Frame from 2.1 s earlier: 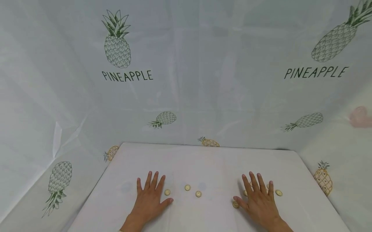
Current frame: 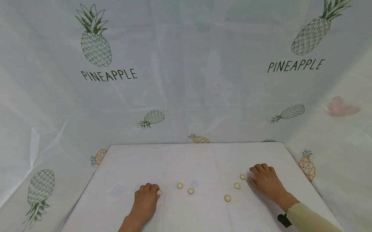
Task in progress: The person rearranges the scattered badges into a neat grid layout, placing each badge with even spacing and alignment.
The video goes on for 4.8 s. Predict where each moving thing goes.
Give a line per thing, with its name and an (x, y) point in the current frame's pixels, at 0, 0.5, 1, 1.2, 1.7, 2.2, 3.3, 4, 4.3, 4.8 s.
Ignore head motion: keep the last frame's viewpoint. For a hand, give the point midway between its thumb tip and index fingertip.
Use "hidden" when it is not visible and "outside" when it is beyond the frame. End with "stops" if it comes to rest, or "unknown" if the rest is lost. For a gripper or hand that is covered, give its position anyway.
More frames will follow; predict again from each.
small round gold badge: (243, 177) (242, 177) (242, 176) (242, 176) (240, 176) (236, 169) (212, 160) stops
right hand: (254, 178) (247, 180) (246, 180) (246, 179) (245, 177) (243, 171) (217, 161) stops

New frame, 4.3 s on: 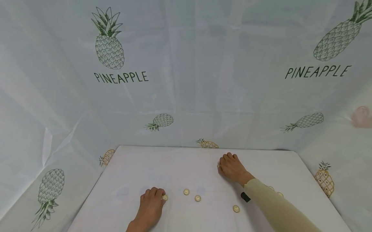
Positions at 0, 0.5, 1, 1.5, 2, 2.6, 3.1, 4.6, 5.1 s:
right hand: (224, 167) (225, 170) (225, 170) (225, 169) (238, 168) (253, 191) (251, 200) (249, 199) (249, 196)

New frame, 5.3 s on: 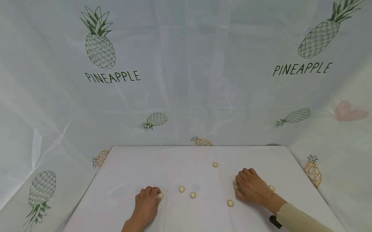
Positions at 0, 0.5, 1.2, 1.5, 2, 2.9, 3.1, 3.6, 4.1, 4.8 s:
small round gold badge: (236, 187) (231, 180) (217, 170) (214, 168) (209, 165) (203, 164) stops
right hand: (242, 189) (236, 181) (221, 172) (218, 171) (214, 166) (207, 166) stops

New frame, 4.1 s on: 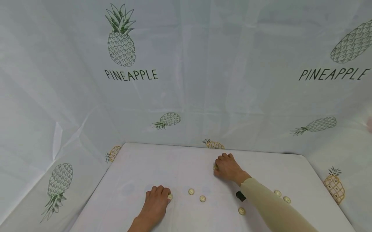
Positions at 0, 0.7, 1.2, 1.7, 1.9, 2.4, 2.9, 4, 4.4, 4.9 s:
small round gold badge: (242, 211) (242, 211) (242, 211) (242, 211) (242, 211) hidden hidden (244, 202) stops
right hand: (220, 171) (220, 170) (232, 170) (244, 181) (247, 189) (245, 212) (246, 212) (247, 205) stops

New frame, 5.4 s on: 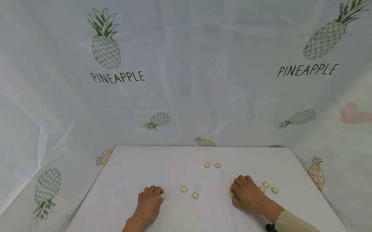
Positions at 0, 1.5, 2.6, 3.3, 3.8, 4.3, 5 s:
small round gold badge: (232, 193) (200, 166) (195, 164) stops
right hand: (236, 197) (204, 168) (198, 168) stops

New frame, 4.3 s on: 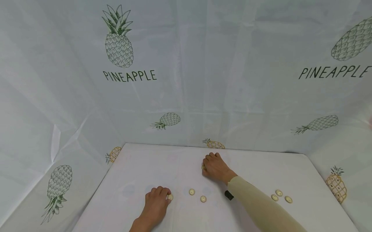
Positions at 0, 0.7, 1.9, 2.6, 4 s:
right hand: (208, 169) (208, 170) (267, 185) (282, 200) (276, 201)

